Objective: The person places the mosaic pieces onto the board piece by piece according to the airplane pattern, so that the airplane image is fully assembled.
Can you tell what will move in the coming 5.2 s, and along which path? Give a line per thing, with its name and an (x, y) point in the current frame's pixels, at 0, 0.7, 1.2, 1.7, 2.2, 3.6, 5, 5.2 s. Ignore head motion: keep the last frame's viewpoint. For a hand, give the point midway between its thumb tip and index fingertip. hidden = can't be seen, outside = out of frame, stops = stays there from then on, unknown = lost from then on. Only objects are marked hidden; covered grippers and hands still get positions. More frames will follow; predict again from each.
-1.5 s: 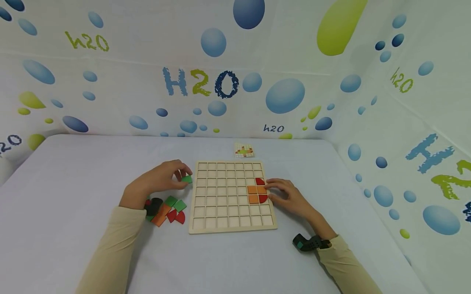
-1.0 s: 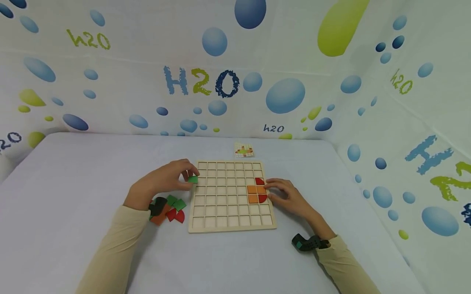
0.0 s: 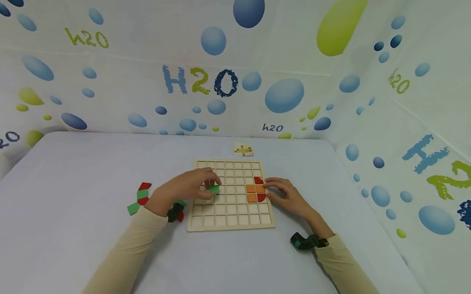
green square tile: (214, 189) (227, 193) (237, 197) (240, 200) stops
left hand: (211, 191) (224, 195) (234, 199) (236, 201) (238, 201) (206, 189) (180, 199) (177, 200)

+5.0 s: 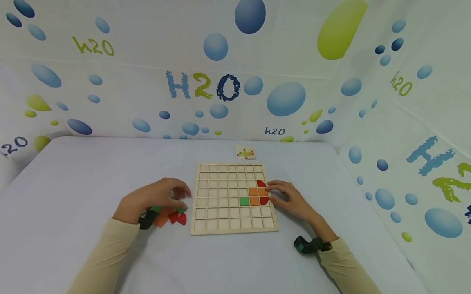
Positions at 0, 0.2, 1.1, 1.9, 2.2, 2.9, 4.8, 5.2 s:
green square tile: (182, 209) (183, 207) (185, 200) (191, 194) (197, 193) (213, 193) (239, 193) (242, 192)
left hand: (183, 202) (180, 204) (180, 203) (187, 197) (192, 195) (209, 195) (234, 194) (237, 193)

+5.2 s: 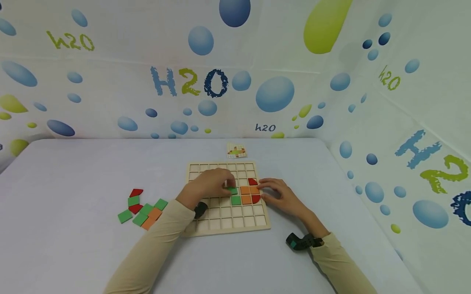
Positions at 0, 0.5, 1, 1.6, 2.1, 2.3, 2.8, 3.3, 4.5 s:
left hand: (228, 191) (229, 193) (223, 192) (209, 196) (196, 197) (191, 197) (179, 195) (174, 195) (163, 195)

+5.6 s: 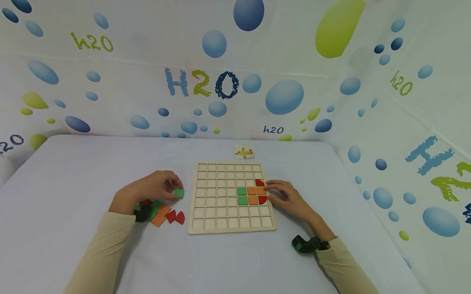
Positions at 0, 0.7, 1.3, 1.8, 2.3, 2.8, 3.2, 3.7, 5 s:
green square tile: (178, 194) (191, 194) (202, 193) (215, 192) (222, 191) (227, 191) (228, 192) (230, 192) (232, 192)
left hand: (173, 194) (186, 197) (198, 196) (212, 194) (219, 193) (224, 192) (225, 193) (226, 192) (218, 191)

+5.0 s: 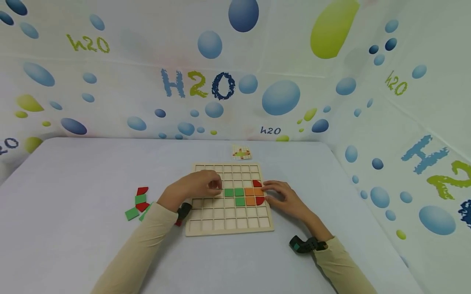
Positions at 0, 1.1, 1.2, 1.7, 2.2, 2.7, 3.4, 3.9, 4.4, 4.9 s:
green square tile: (153, 207) (153, 207) (153, 207) (153, 207) (153, 207) (153, 206) (157, 201) (159, 198) (165, 196) (170, 197)
left hand: (215, 192) (184, 191) (182, 191) (166, 193) (160, 198) (157, 202) (156, 200) (157, 200) (162, 197) (168, 198)

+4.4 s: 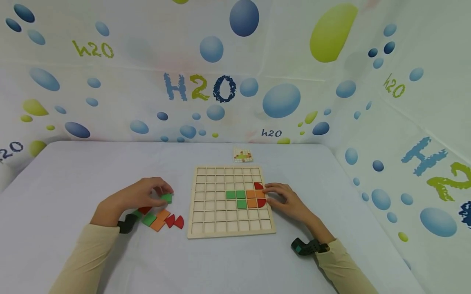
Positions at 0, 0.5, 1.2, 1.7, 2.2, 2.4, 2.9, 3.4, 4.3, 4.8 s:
green square tile: (167, 198) (173, 199) (187, 197) (199, 199) (210, 201) (213, 201) (221, 202) (228, 204) (231, 205) (232, 204)
left hand: (165, 199) (170, 200) (183, 199) (195, 202) (207, 204) (209, 204) (218, 205) (226, 206) stops

